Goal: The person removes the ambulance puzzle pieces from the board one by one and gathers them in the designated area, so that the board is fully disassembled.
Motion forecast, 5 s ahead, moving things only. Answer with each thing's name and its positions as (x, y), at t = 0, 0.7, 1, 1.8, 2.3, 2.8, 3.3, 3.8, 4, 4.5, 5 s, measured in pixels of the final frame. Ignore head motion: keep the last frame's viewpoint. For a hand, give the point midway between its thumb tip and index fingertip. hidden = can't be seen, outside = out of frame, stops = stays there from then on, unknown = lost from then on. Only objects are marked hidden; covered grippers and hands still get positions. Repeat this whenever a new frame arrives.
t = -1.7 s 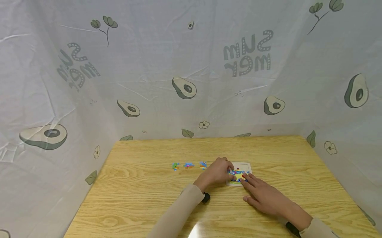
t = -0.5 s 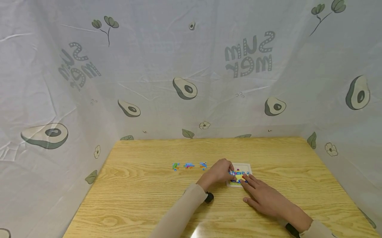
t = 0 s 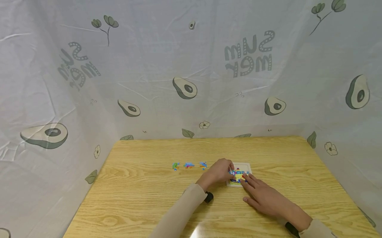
blue and yellow ambulance windshield puzzle piece: (233, 173) (233, 172) (233, 172) (226, 171) (208, 170) (187, 176) (175, 179) (175, 177) stops
left hand: (238, 175) (237, 172) (235, 172) (226, 168) (209, 167) (188, 173) (176, 176) stops

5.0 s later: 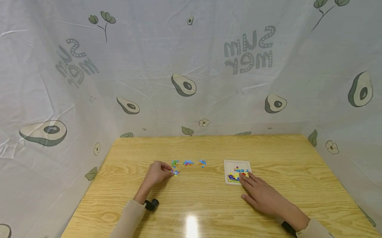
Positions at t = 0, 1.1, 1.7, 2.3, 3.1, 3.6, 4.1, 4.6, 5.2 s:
left hand: (176, 173) (177, 173) (177, 172) (195, 158) (239, 168) (242, 171) stops

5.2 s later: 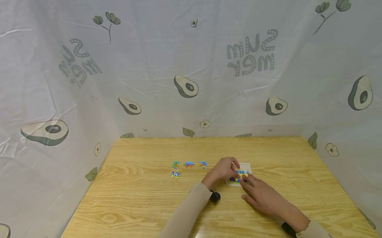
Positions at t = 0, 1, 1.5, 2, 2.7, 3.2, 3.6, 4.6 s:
yellow puzzle piece with blue window and red siren: (240, 173) (239, 169) (231, 161) (210, 160) (191, 168) (189, 174) stops
left hand: (243, 172) (241, 168) (233, 159) (213, 158) (193, 166) (191, 172) (190, 173) (192, 174)

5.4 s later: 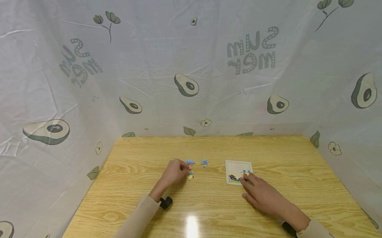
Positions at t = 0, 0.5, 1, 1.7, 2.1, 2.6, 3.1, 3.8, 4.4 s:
left hand: (193, 170) (204, 152) (227, 155) (245, 168) (247, 170) stops

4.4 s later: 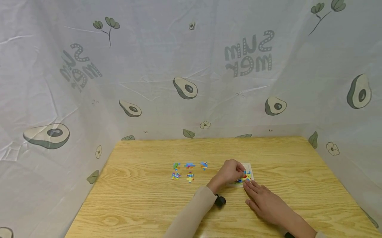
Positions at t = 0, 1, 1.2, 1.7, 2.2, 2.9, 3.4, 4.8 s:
yellow puzzle piece with red cross: (247, 175) (247, 169) (246, 167) (240, 166) (224, 166) (208, 173) (205, 175) (205, 176)
left hand: (248, 174) (249, 168) (248, 166) (241, 164) (225, 165) (209, 171) (206, 173) (208, 177)

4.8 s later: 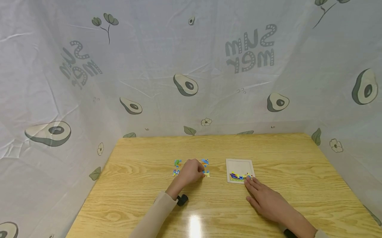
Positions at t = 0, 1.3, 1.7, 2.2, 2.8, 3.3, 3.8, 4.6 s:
left hand: (209, 174) (226, 154) (236, 161) (239, 172) (239, 177) stops

